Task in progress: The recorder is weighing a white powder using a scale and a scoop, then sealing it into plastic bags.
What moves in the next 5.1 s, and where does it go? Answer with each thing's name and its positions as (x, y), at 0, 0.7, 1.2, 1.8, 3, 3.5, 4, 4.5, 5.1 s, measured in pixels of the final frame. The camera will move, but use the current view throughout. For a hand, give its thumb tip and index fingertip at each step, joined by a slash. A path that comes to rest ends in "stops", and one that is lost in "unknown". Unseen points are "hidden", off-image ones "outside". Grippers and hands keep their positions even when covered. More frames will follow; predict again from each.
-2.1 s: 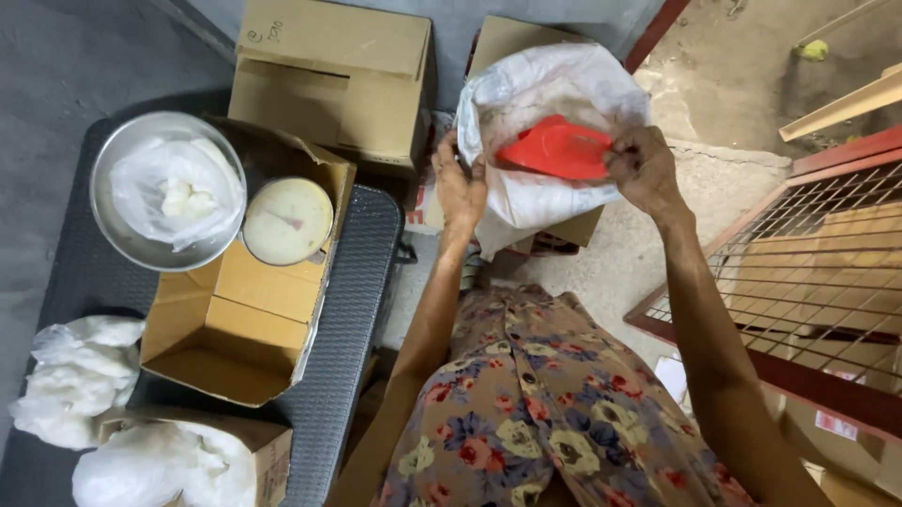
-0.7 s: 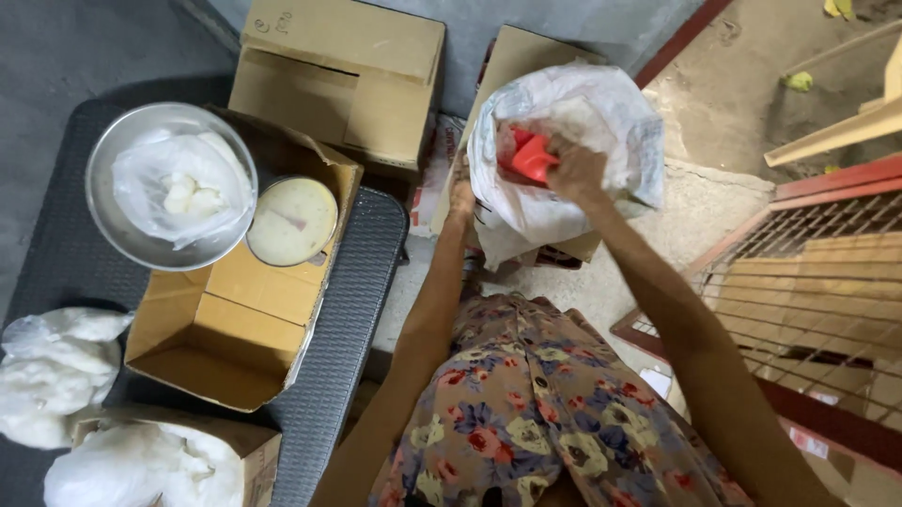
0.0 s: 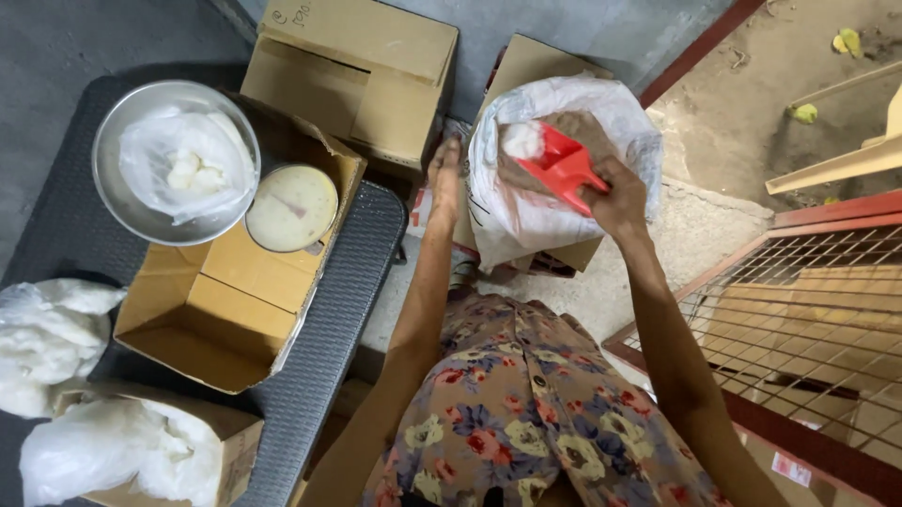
red plastic scoop: (558, 165) (565, 139) (588, 117) (353, 100) (102, 145) (119, 127) (92, 126) (78, 137) (125, 111)
clear plastic bag of white powder: (183, 165) (183, 165) (183, 165) (183, 165) (173, 159) (175, 146) (165, 146) (161, 141) (154, 141)
white woven sack of powder: (561, 166) (541, 135) (519, 149) (487, 143) stops
left hand: (455, 146)/(459, 140) (480, 134)/(460, 112) (468, 156)/(488, 108) (121, 191)/(98, 173) (108, 153)/(127, 161) (98, 137)/(105, 127) (83, 140)/(80, 122) (76, 115)/(73, 95) (89, 143)/(86, 124)
right hand: (579, 192)/(588, 176) (585, 165)/(597, 147) (607, 136)/(613, 131) (383, 103)/(390, 99) (122, 129)/(106, 121) (134, 102)/(105, 102) (119, 99)/(101, 108) (115, 127)/(79, 122) (177, 100)/(174, 105)

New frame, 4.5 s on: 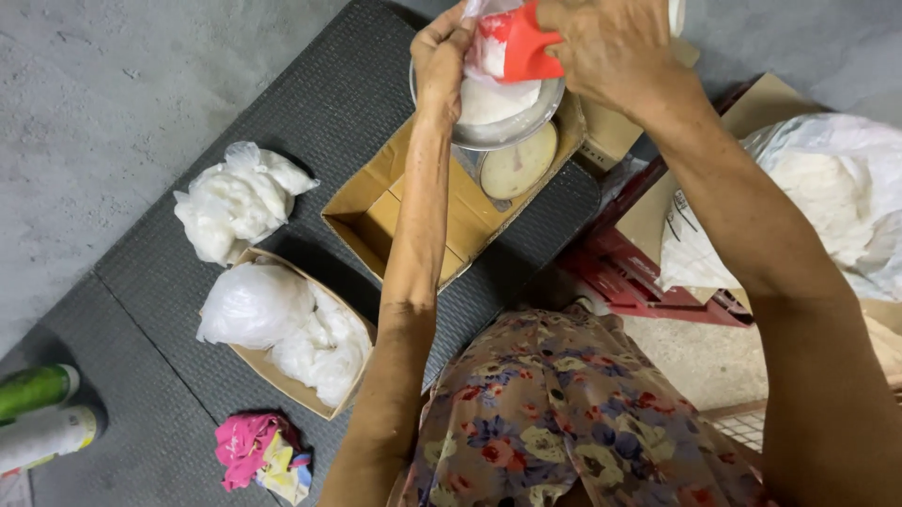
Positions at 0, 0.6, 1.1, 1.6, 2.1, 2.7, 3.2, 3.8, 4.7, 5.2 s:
red plastic scoop: (524, 42) (545, 35) (677, 52) outside (846, 213) (806, 262) stops
clear plastic bag of white powder: (496, 73) (497, 70) (510, 56) (492, 101) (492, 101) (492, 101) (492, 101) (485, 87) (446, 57) (453, 108)
white woven sack of powder: (801, 208) (801, 208) (801, 208) (801, 208) (825, 200) (802, 220) (820, 254) (724, 331) stops
left hand: (469, 20)/(475, 2) (467, 50)/(469, 32) (487, 55)/(456, 21) (721, 168)/(735, 154) (801, 206)/(828, 203) (776, 183)/(792, 182) (748, 224)/(779, 191) (454, 114)/(422, 102) outside (356, 69)/(344, 51)
right hand: (564, 47)/(542, 29) (602, 44)/(593, 48) (714, 63)/(728, 46) outside (863, 218)/(888, 202) (808, 201)/(785, 178) outside (524, 51)/outside unknown

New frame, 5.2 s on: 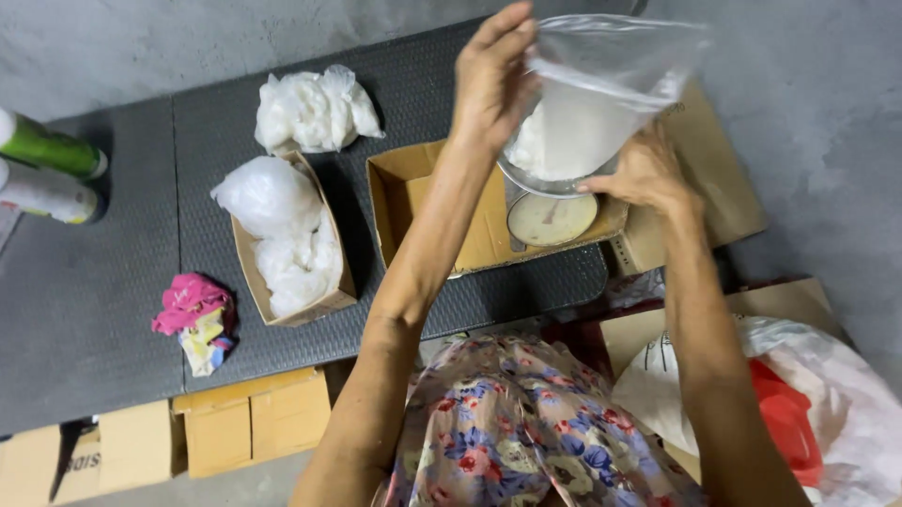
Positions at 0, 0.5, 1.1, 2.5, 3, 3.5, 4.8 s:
clear plastic bag of white powder: (585, 113) (574, 138) (567, 163) (569, 169) (550, 154) (590, 196) (546, 153)
left hand: (525, 28)/(523, 7) (577, 88)/(564, 16) (592, 152)/(594, 142) (586, 160)/(591, 141) (566, 129)/(568, 119) (576, 158)/(574, 153) (536, 140)/(541, 132)
right hand: (580, 197)/(610, 107) (547, 127)/(567, 84) (614, 46)/(636, 31) (591, 162)/(607, 139) (626, 168)/(620, 166) (570, 142)/(558, 164) (542, 141)/(549, 138)

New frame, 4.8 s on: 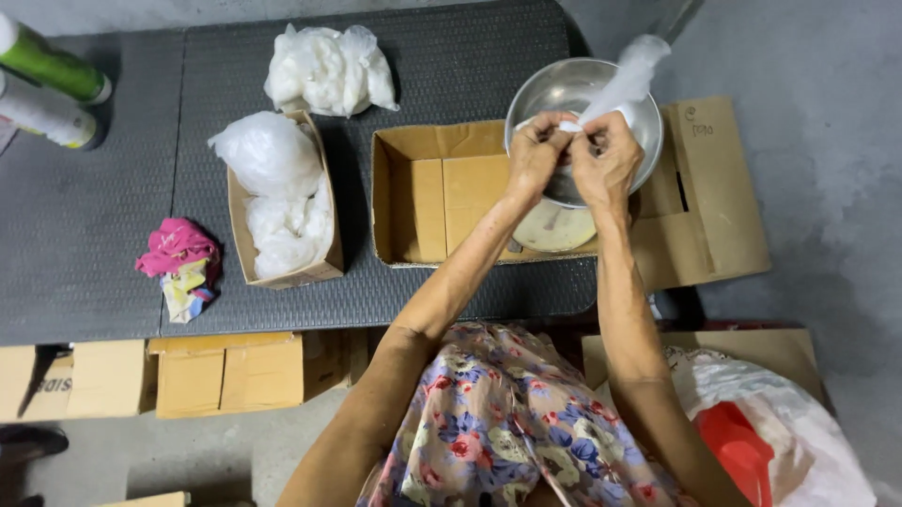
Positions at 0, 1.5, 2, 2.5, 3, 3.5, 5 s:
clear plastic bag of white powder: (578, 144) (560, 143) (427, 154) (300, 126) (306, 67) (313, 75) (313, 75)
small cardboard box of plastic bags: (280, 200) (280, 200) (280, 200) (280, 200) (280, 200) (280, 200) (436, 44)
left hand: (568, 130)/(575, 122) (557, 153)/(540, 117) (398, 136)/(447, 105) (299, 111)/(300, 106) (323, 88)/(308, 64) (245, 116)/(244, 101) (404, 85)/(384, 47)
right hand: (575, 131)/(584, 129) (595, 80)/(593, 66) (484, 80)/(474, 68) (320, 128)/(324, 115) (327, 78)/(347, 61) (314, 177)/(332, 151) (399, 173)/(419, 145)

